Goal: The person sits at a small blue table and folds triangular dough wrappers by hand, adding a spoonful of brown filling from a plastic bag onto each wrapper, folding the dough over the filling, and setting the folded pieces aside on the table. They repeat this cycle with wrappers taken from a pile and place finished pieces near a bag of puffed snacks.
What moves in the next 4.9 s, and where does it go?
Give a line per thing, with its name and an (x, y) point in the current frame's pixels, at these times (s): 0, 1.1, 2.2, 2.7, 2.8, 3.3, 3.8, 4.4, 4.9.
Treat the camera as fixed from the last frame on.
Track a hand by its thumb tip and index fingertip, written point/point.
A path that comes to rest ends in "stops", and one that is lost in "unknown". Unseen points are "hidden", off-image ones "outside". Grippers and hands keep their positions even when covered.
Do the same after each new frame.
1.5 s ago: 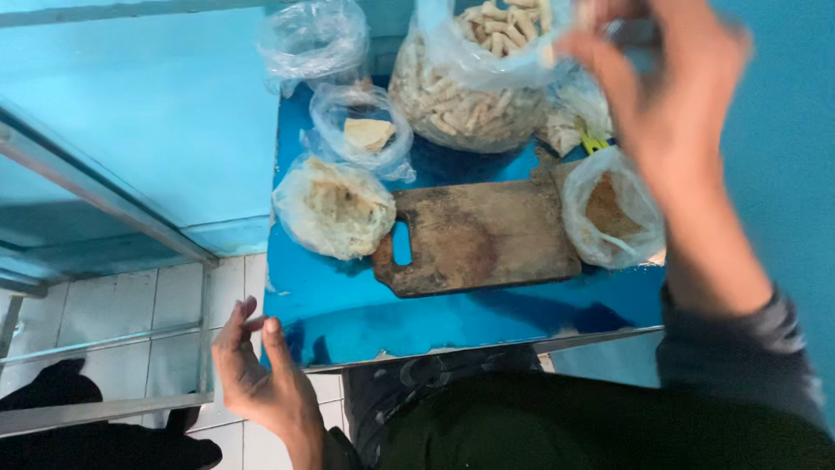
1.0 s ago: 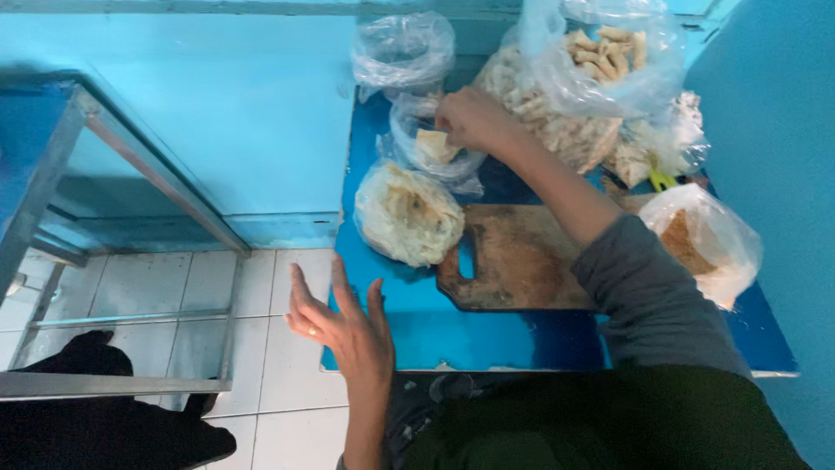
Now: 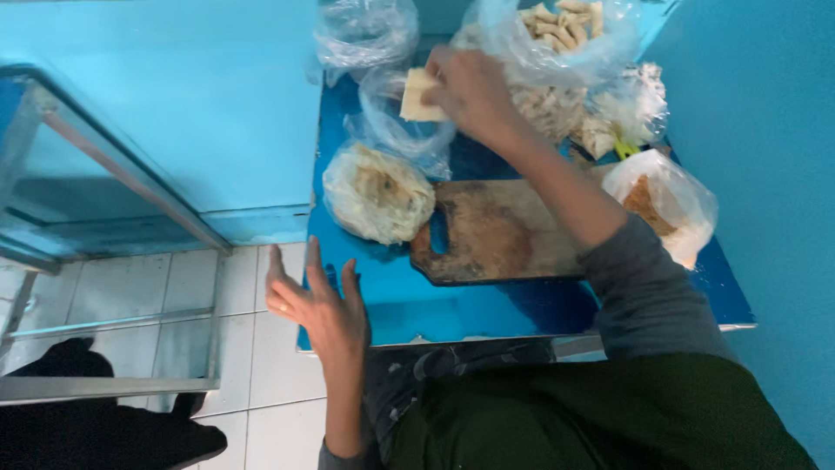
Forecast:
stack of triangular dough wrappers: (421, 97) (596, 285) (654, 294) (467, 283) (470, 279) (476, 283) (545, 267) (462, 270) (478, 291)
left hand: (351, 263)/(312, 239) (319, 276)/(297, 265) (296, 293)/(277, 277) (453, 299)/(454, 286) (456, 301)/(456, 288) (457, 307)/(460, 298) (364, 284)/(346, 266) (447, 291)/(452, 289) (482, 313)/(469, 299)
right hand: (426, 95)/(436, 72) (602, 303)/(611, 287) (669, 304)/(684, 279) (495, 291)/(513, 250) (491, 302)/(507, 271) (492, 293)/(492, 270) (564, 268)/(564, 231) (487, 295)/(493, 264) (497, 296)/(493, 284)

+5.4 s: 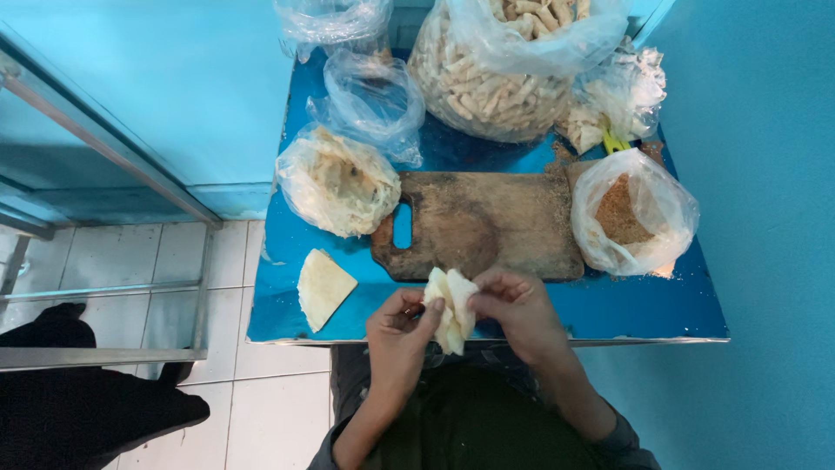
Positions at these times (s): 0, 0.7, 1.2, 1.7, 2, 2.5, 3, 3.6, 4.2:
stack of triangular dough wrappers: (450, 308) (400, 291) (403, 293) (397, 295) (408, 289) (434, 286) (430, 294) (349, 281) (343, 282)
thin dough wrapper: hidden (461, 236) (457, 228) (516, 186) (453, 212) stops
thin dough wrapper: hidden hidden hidden hidden hidden hidden (474, 265) (449, 232) hidden
left hand: (438, 304)/(437, 299) (380, 301)/(383, 297) (382, 299)/(387, 299) (381, 304)/(385, 300) (394, 300)/(395, 296) (425, 297)/(429, 294) (415, 293)/(408, 287) (350, 291)/(343, 272) (497, 273)/(471, 233)
right hand: (472, 302)/(471, 289) (473, 269)/(463, 229) (475, 247)/(473, 236) (533, 186)/(530, 179) (460, 242)/(456, 213) (456, 291)/(457, 280) (492, 274)/(482, 267) (475, 259)/(464, 242) (405, 196)/(372, 184)

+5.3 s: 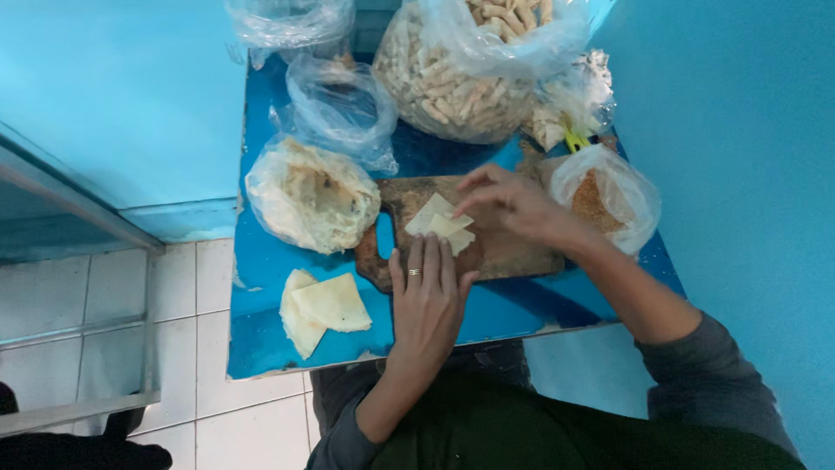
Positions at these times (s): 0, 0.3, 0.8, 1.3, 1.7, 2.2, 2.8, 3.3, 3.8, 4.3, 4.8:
white plastic spoon: (598, 242) (598, 242) (598, 242) (589, 241) (582, 240) (579, 213) (588, 218) (590, 210) (457, 238) (465, 239) (601, 212)
left hand: (473, 274)/(440, 240) (469, 270)/(432, 236) (471, 271)/(432, 235) (459, 280)/(420, 239) (429, 277)/(403, 250) (398, 269)/(385, 256) (401, 266)/(391, 251) (404, 262)/(398, 252) (410, 262)/(402, 254) (415, 262)/(411, 256) (419, 258)/(412, 252)
right hand: (495, 215)/(458, 214) (464, 254)/(448, 217) (470, 214)/(449, 189) (563, 196)/(558, 173) (587, 261)/(594, 242) (590, 220)/(595, 207) (622, 223)/(627, 216) (631, 209)/(631, 203) (493, 242)/(487, 236) (508, 253)/(500, 250) (631, 225)/(629, 222)

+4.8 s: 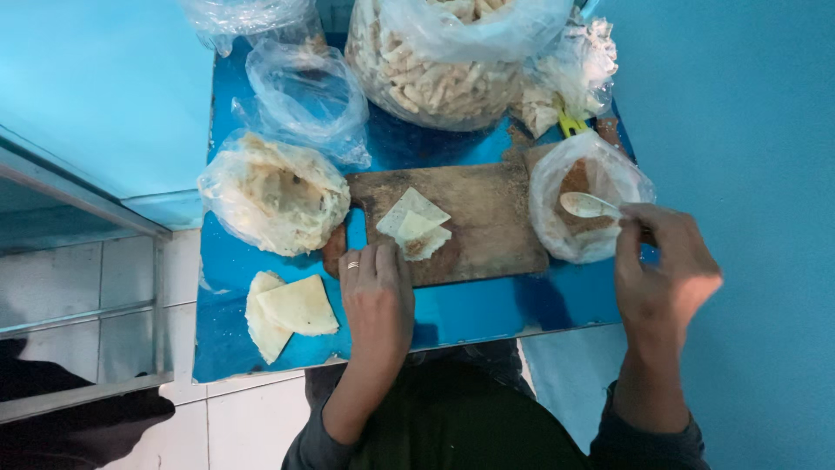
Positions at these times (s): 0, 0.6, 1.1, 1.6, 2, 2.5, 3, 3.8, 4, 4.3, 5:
white plastic spoon: (591, 206) (590, 208) (463, 230) (445, 232) (455, 229) (459, 228) (444, 229) (579, 212) (571, 222) (587, 229) (587, 229)
left hand: (399, 255)/(392, 249) (385, 259)/(383, 241) (391, 258)/(389, 243) (398, 261)/(396, 245) (398, 259)/(395, 242) (401, 258)/(398, 241) (401, 257)/(397, 243) (399, 262)/(400, 238) (400, 260)/(398, 230) (406, 255)/(404, 223) (408, 247)/(404, 236)
right hand: (626, 220)/(624, 216) (640, 203)/(637, 200) (507, 222)/(502, 214) (487, 236)/(481, 233) (497, 229)/(492, 222) (507, 231)/(501, 225) (485, 239)/(479, 234) (613, 217)/(615, 206) (585, 225)/(590, 202) (451, 236)/(459, 222) (502, 238)/(492, 215)

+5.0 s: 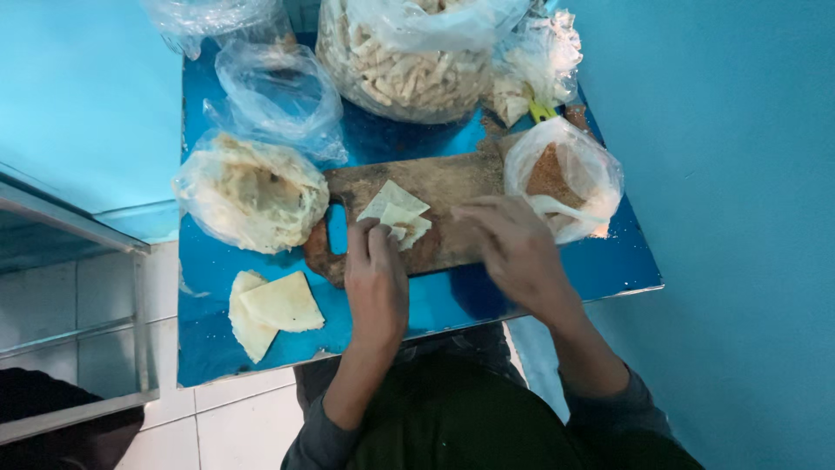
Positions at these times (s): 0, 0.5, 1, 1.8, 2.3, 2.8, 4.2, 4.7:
thin dough wrapper: (407, 227) (398, 233) (398, 233) (398, 233) (400, 231) (403, 228) (393, 218) (392, 218)
left hand: (391, 241)/(386, 230) (384, 262)/(372, 245) (372, 267)/(361, 254) (368, 267)/(358, 253) (384, 258)/(372, 248) (390, 256)/(383, 243) (383, 239)/(383, 226) (383, 225)/(382, 221)
right hand: (482, 225)/(471, 203) (573, 28)/outside (536, 60)/(538, 44) (634, 80)/(667, 22) (436, 233)/(437, 220) (430, 227)/(435, 219) (409, 232)/(407, 214) (400, 223)/(399, 199)

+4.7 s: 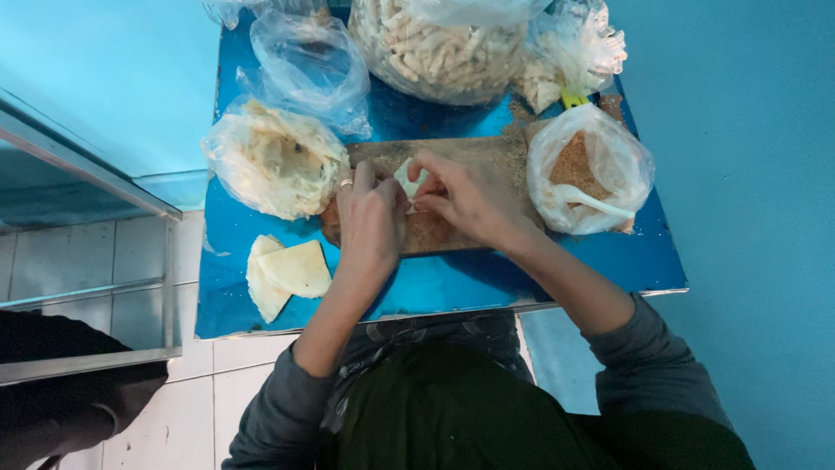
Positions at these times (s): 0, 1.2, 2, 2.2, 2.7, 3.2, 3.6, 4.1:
thin dough wrapper: (410, 197) (411, 194) (404, 196) (408, 195) (409, 193) (411, 193) (410, 188) (408, 175)
left hand: (401, 204)/(400, 200) (396, 202)/(401, 198) (396, 210)/(400, 184) (396, 211)/(403, 190) (400, 200)/(400, 190) (402, 194)/(401, 185) (402, 188)/(404, 180) (359, 246)/(363, 211)
right hand: (418, 204)/(418, 180) (423, 195)/(419, 181) (420, 194)/(425, 180) (420, 193)/(424, 179) (421, 199)/(427, 186) (423, 199)/(421, 188) (421, 192)/(421, 181) (415, 162)/(414, 158)

